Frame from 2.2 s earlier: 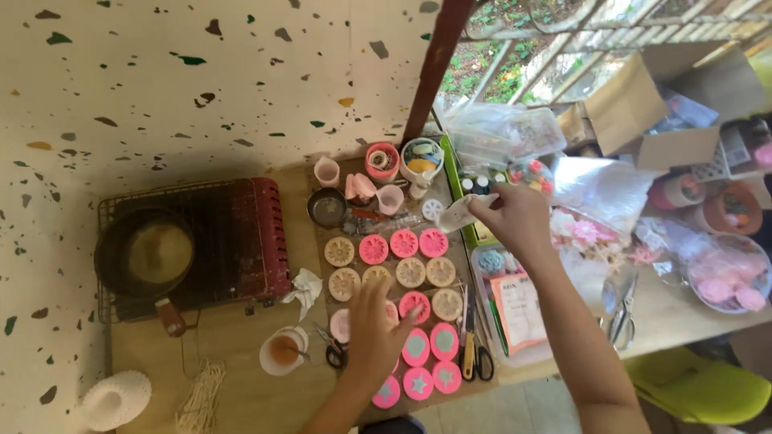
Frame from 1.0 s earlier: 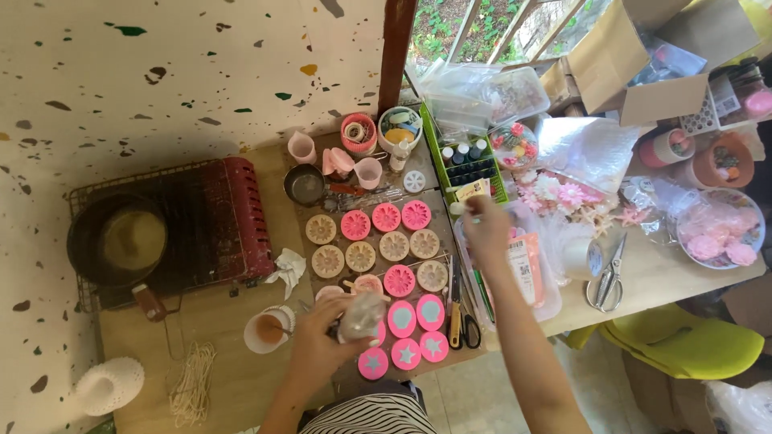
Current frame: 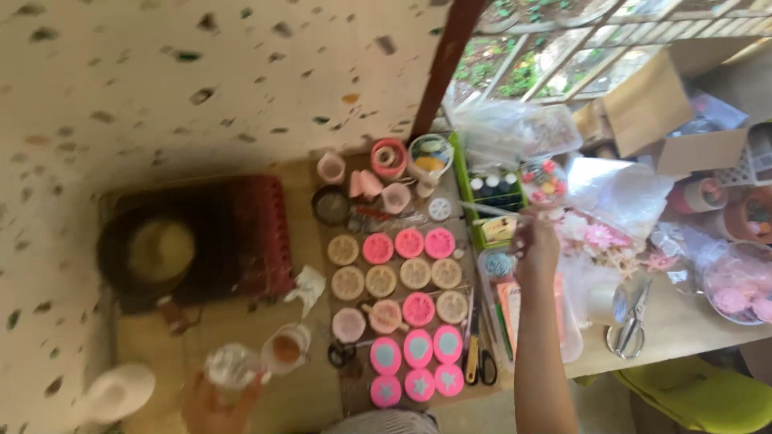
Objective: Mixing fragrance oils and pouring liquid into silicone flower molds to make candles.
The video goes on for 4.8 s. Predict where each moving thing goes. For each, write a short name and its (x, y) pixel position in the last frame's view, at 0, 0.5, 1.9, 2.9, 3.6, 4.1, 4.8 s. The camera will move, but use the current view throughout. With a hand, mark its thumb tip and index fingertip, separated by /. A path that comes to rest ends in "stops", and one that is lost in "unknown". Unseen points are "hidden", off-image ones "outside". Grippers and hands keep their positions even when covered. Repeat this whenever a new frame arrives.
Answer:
clear fragrance bottle: (260, 397) (198, 405) (229, 423) (237, 423) (238, 417) (239, 397) (209, 405)
clear plastic pipette: (495, 211) (324, 344) outside outside outside (288, 411) (308, 370)
right hand: (536, 221)/(524, 223) (337, 337)/(340, 332) (322, 432)/(317, 419) outside/(282, 424) outside/(281, 420) (309, 411)/(309, 398) (320, 363)/(323, 354)

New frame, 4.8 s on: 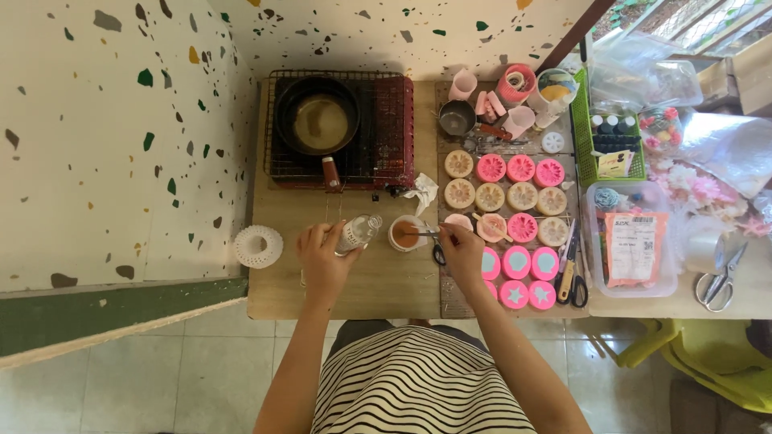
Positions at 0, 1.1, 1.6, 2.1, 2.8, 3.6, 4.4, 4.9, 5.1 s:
clear fragrance bottle: (356, 234) (355, 234) (363, 233) (377, 231) (396, 233) (385, 227) (348, 236) stops
clear plastic pipette: (428, 234) (424, 235) (425, 235) (450, 231) (432, 235) (438, 229) (422, 233) stops
left hand: (362, 249)/(345, 224) (359, 249)/(343, 226) (366, 248)/(351, 223) (374, 249)/(362, 221) (389, 250)/(383, 220) (382, 245)/(372, 216) (354, 250)/(334, 228) stops
right hand: (442, 229)/(443, 224) (434, 236)/(435, 230) (438, 237)/(439, 231) (483, 232)/(480, 226) (448, 234)/(446, 226) (459, 230)/(456, 222) (433, 225)/(435, 221) stops

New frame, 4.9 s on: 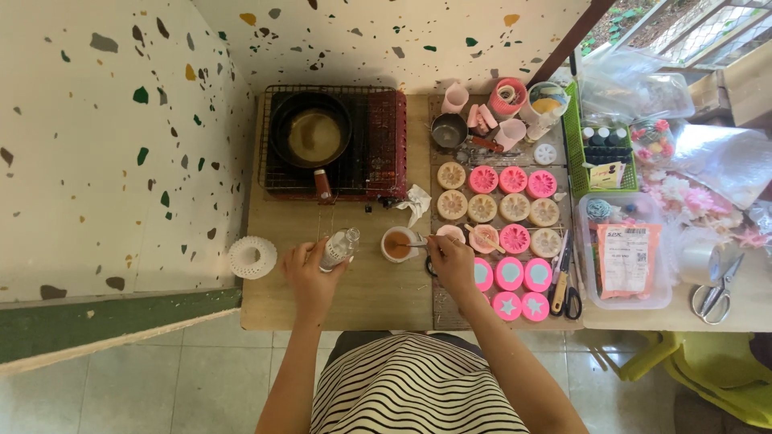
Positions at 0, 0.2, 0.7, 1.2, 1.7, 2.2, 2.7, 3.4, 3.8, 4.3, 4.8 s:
clear fragrance bottle: (339, 248) (340, 247) (342, 239) (340, 241) (339, 243) (353, 265) (392, 261) (488, 230) (500, 233) (507, 237) (565, 130)
small bottle cap: (560, 197) (560, 197) (560, 197) (560, 197) (560, 197) (560, 197) (550, 195) (596, 203) (586, 218) (585, 222) (602, 117)
clear plastic pipette: (419, 244) (417, 245) (535, 221) (644, 176) hidden hidden hidden hidden hidden hidden hidden
left hand: (348, 261)/(327, 242) (351, 260)/(329, 239) (362, 248)/(340, 228) (366, 244)/(342, 223) (363, 244)/(335, 229) (376, 267)/(349, 251) (411, 268)/(392, 243) (483, 247)/(480, 212) (492, 254)/(493, 215) (506, 256)/(503, 221) (467, 225)/(450, 193)
right hand: (428, 241)/(430, 237) (428, 244)/(429, 237) (536, 219)/(532, 217) (648, 171)/(649, 174) (538, 201)/(537, 197) (497, 265)/(500, 262) (545, 197)/(548, 188) (555, 228)/(556, 213) (550, 230)/(554, 226) (539, 241)/(537, 222) (577, 130)/(583, 123)

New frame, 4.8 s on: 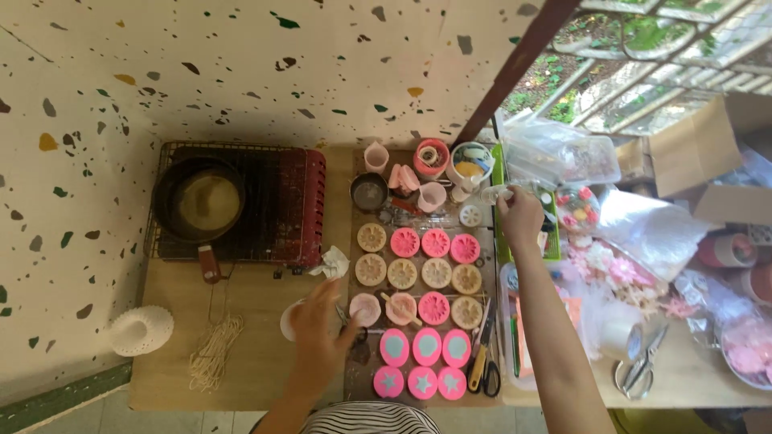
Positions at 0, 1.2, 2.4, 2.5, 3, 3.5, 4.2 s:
clear fragrance bottle: (492, 195) (474, 202) stops
small metal spoon: hidden (290, 334) (271, 347) stops
left hand: (359, 314)/(337, 281) (327, 352)/(307, 315) (321, 352)/(317, 315) stops
right hand: (500, 198)/(507, 190) (318, 327)/(316, 318) (304, 346)/(307, 341) stops

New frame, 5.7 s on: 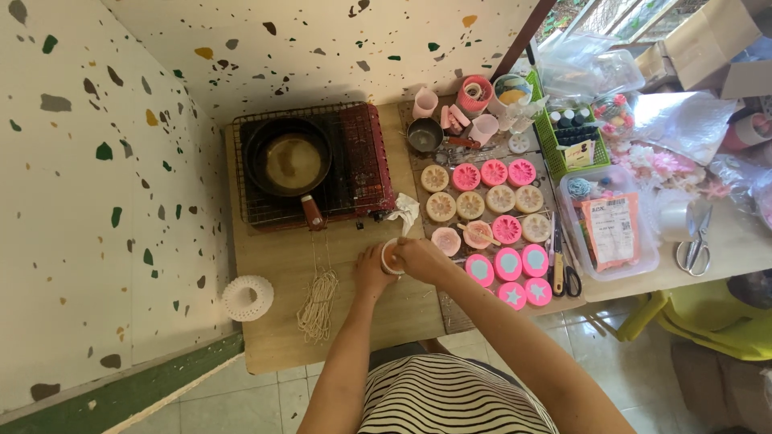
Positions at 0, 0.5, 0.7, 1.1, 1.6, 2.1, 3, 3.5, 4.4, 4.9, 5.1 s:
left hand: (400, 278)/(386, 243) (402, 277)/(387, 242) (401, 277)/(386, 243) (403, 277)/(387, 243) (401, 277)/(386, 243) (400, 276)/(384, 241) (381, 316)/(380, 320) (378, 303)/(373, 278) (391, 277)/(383, 248) stops

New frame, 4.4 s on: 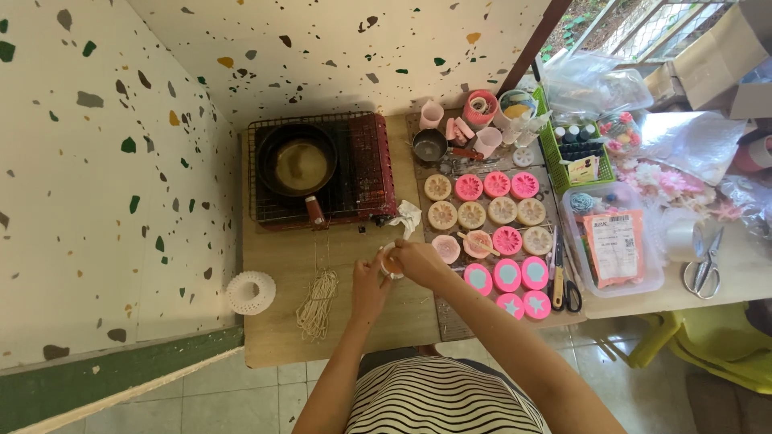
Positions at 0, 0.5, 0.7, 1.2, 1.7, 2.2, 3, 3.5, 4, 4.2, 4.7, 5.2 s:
small metal spoon: (391, 256) (391, 256) (389, 257) (391, 257) (391, 256) (392, 257) (394, 257) (389, 259) (404, 257) (410, 246) (403, 248) (399, 254)
left hand: (389, 278)/(382, 249) (387, 278)/(384, 250) (386, 279)/(383, 249) (386, 279)/(383, 250) (386, 278)/(380, 250) (386, 278)/(381, 251) (388, 274)/(380, 250) (388, 275)/(381, 250) (390, 289)/(372, 261) (384, 299)/(367, 274) (376, 303)/(363, 279) (376, 306)/(367, 288)
right hand: (397, 265)/(395, 261) (400, 262)/(396, 258) (395, 265)/(394, 260) (393, 263)/(395, 260) (395, 263)/(397, 261) (399, 262)/(396, 255) (396, 263)/(399, 258) (398, 264)/(398, 260) (404, 257)/(412, 254) (419, 247)/(420, 243) (414, 245)/(414, 243) (398, 262)/(401, 256)

